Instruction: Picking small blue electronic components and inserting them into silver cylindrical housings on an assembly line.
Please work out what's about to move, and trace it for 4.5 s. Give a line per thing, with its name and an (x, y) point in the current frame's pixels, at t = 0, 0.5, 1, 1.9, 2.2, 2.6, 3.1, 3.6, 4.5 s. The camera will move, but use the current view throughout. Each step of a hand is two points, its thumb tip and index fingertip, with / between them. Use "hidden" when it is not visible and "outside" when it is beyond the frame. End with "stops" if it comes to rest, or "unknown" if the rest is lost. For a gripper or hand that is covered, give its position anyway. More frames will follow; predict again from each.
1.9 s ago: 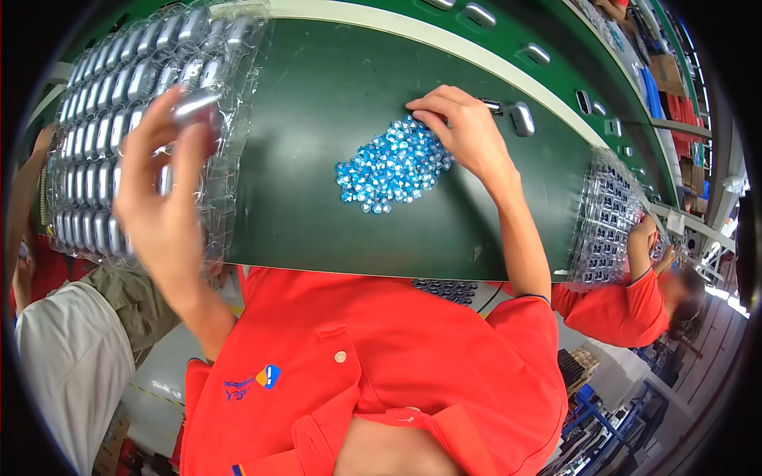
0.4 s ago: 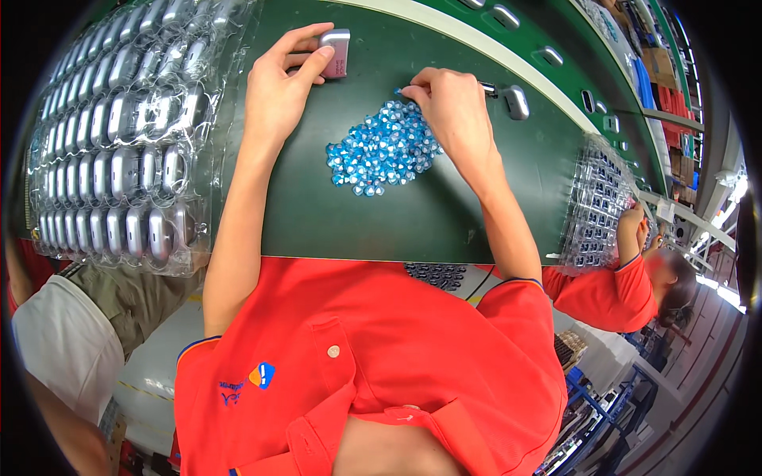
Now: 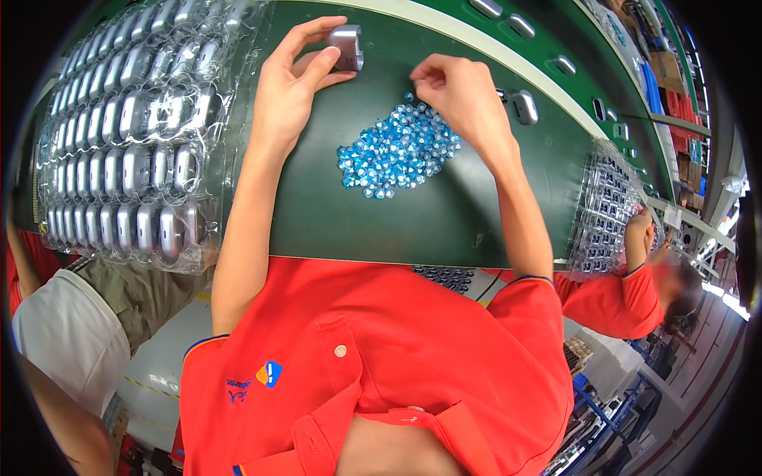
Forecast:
silver housing: (345, 48) (371, 55) (387, 57) (345, 37) (341, 37) (361, 42) (388, 67) (334, 35) (322, 39)
black plastic insert: hidden hidden hidden hidden hidden hidden hidden outside (347, 37)
left hand: (339, 46)/(345, 24) (347, 59)/(358, 37) (355, 61)/(370, 39) (330, 48)/(331, 24) (326, 44)/(326, 19) (337, 52)/(337, 25) (355, 71)/(373, 49) (320, 61)/(327, 29) (312, 55)/(308, 27)
right hand: (417, 84)/(419, 73) (375, 60)/(372, 50) (424, 61)/(417, 47) (378, 68)/(379, 53) (377, 50)/(372, 47) (371, 53)/(365, 45) (367, 61)/(356, 48) (353, 3)/outside (352, 58)/(355, 25)

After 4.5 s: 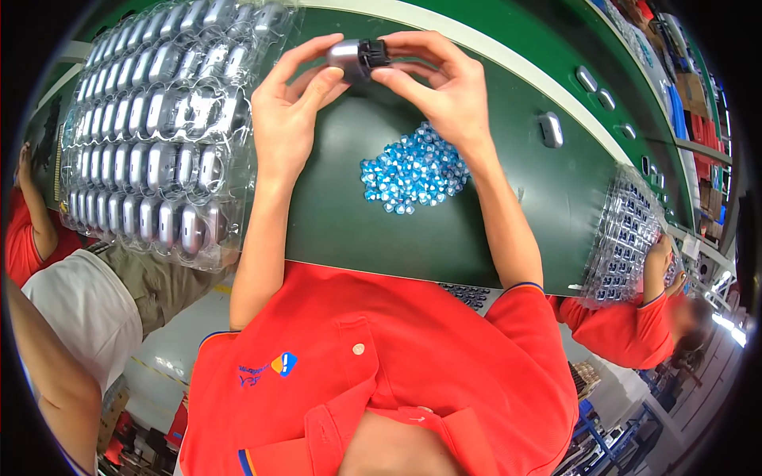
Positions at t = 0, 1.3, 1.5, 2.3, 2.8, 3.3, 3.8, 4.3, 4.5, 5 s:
silver housing: (349, 58) (385, 38) (502, 14) hidden hidden hidden (535, 40) stops
silver housing: hidden hidden hidden hidden (351, 72) (356, 66) (374, 85) (380, 96) (379, 95) (387, 106)
black plastic insert: (375, 55) (392, 30) hidden hidden hidden hidden hidden hidden hidden hidden
left hand: (340, 70)/(337, 42) (353, 90)/(349, 48) (196, 105)/(197, 73) (141, 110)/(123, 91) (350, 84)/(348, 51) (353, 78)/(354, 50) (358, 92)/(372, 70) (364, 97)/(377, 75) (363, 96)/(380, 75) (368, 105)/(389, 89)
right hand: (380, 75)/(384, 42) (395, 41)/(381, 41) (482, 16)/(486, 3) (412, 133)/(404, 122) (410, 81)/(404, 71) (385, 69)/(382, 59) (377, 76)/(373, 70) (378, 84)/(373, 74) (375, 78)/(373, 70) (383, 83)/(371, 74)

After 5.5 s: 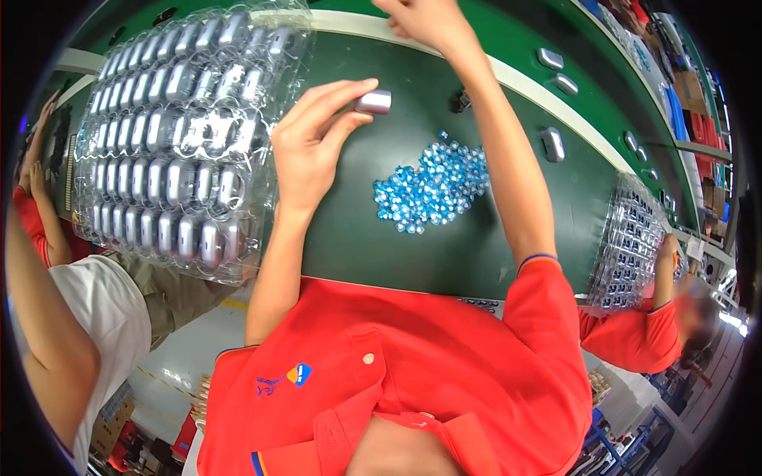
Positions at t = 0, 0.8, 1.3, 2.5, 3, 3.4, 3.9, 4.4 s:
silver housing: (374, 102) (358, 94) (361, 105) hidden hidden hidden hidden hidden
silver housing: hidden hidden hidden hidden (309, 124) (367, 86) (376, 112) (370, 117)
left hand: (364, 115)/(371, 83) (356, 101)/(348, 69) (354, 109)/(349, 77) (165, 181)/(148, 156) (295, 134)/(288, 89) (359, 88)/(362, 62) (371, 100)/(375, 91) (368, 102)/(370, 94)
right hand: (376, 4)/(392, 15) (388, 110)/(392, 70) (389, 109)/(382, 90) (451, 98)/(449, 87) (427, 135)/(426, 128) (397, 89)/(389, 82) (398, 94)/(396, 83) (389, 98)/(386, 92)

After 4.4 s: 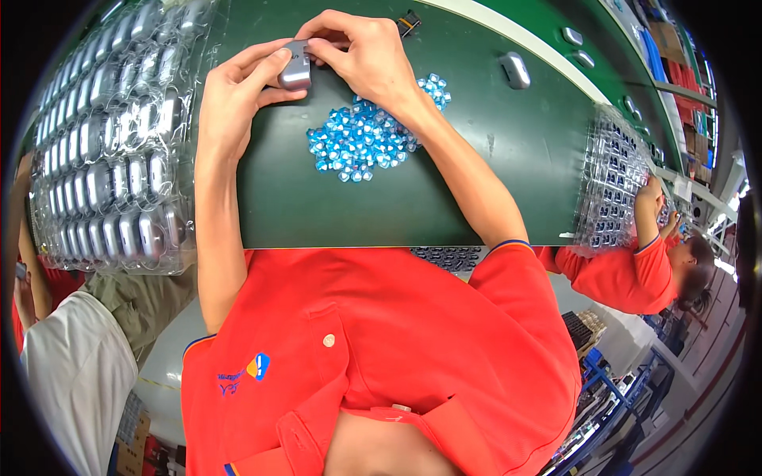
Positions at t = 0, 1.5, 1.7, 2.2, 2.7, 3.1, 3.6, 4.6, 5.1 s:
silver housing: (294, 65) (292, 43) (289, 45) (291, 47) (294, 52) (295, 48) (294, 49) (298, 73) (299, 64)
black plastic insert: (408, 23) (314, 35) (314, 37) (313, 39) (313, 41) (314, 37) (314, 38) (313, 72) (291, 65)
left hand: (286, 50)/(292, 42) (299, 58)/(290, 31) (296, 59)/(284, 35) (295, 61)/(282, 38) (296, 63)/(288, 44) (296, 59)/(289, 42) (296, 60)/(289, 43) (307, 86)/(309, 59) (287, 80)/(319, 46)
right hand: (311, 41)/(308, 36) (323, 52)/(330, 24) (318, 55)/(327, 20) (322, 59)/(313, 24) (324, 58)/(315, 27) (323, 53)/(321, 23) (320, 55)/(320, 22) (318, 67)/(285, 79) (331, 47)/(283, 74)

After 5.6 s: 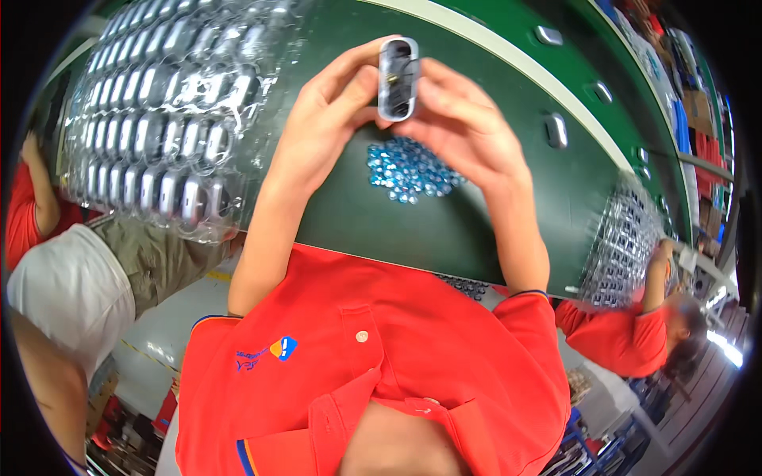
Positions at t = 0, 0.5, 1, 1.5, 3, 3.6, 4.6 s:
silver housing: (398, 79) (523, 90) (633, 129) stops
silver housing: hidden hidden (244, 60) (404, 29) (426, 38) (424, 34) (407, 25)
black plastic insert: hidden hidden hidden outside outside outside (432, 28)
left hand: (362, 62)/(396, 46) (152, 76)/(144, 61) (233, 65)/(224, 28) (402, 35)/(402, 11) (412, 44)/(423, 19) (407, 42)/(419, 20) (401, 33)/(404, 7)
right hand: (436, 72)/(395, 69) (520, 19)/(523, 1) (461, 107)/(457, 93) (438, 117)/(439, 106) (435, 51)/(429, 36) (448, 33)/(440, 22) (425, 44)/(440, 18)

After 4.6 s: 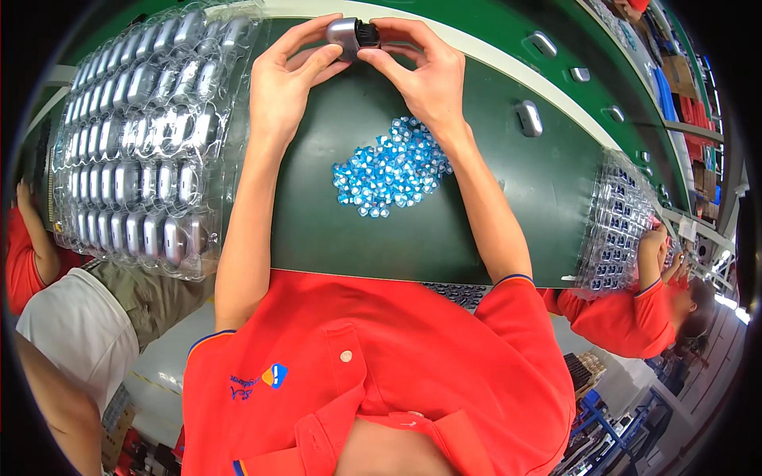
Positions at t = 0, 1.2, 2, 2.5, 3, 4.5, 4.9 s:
silver housing: (344, 37) (374, 53) (375, 51) (375, 46) (353, 33) (514, 34) (514, 34)
silver housing: hidden hidden hidden hidden hidden (342, 44) (360, 50)
black plastic insert: (368, 35) (384, 49) (379, 39) (367, 43) hidden hidden hidden
left hand: (339, 47)/(338, 19) (358, 44)/(365, 25) (366, 45)/(384, 23) (371, 45)/(369, 24) (353, 44)/(342, 21) (336, 48)/(335, 25) (348, 60)/(355, 35)
right hand: (365, 53)/(376, 22) (383, 53)/(359, 32) (383, 40)/(358, 41) (377, 53)/(369, 31) (384, 39)/(374, 18) (394, 42)/(388, 39) (378, 58)/(379, 48)

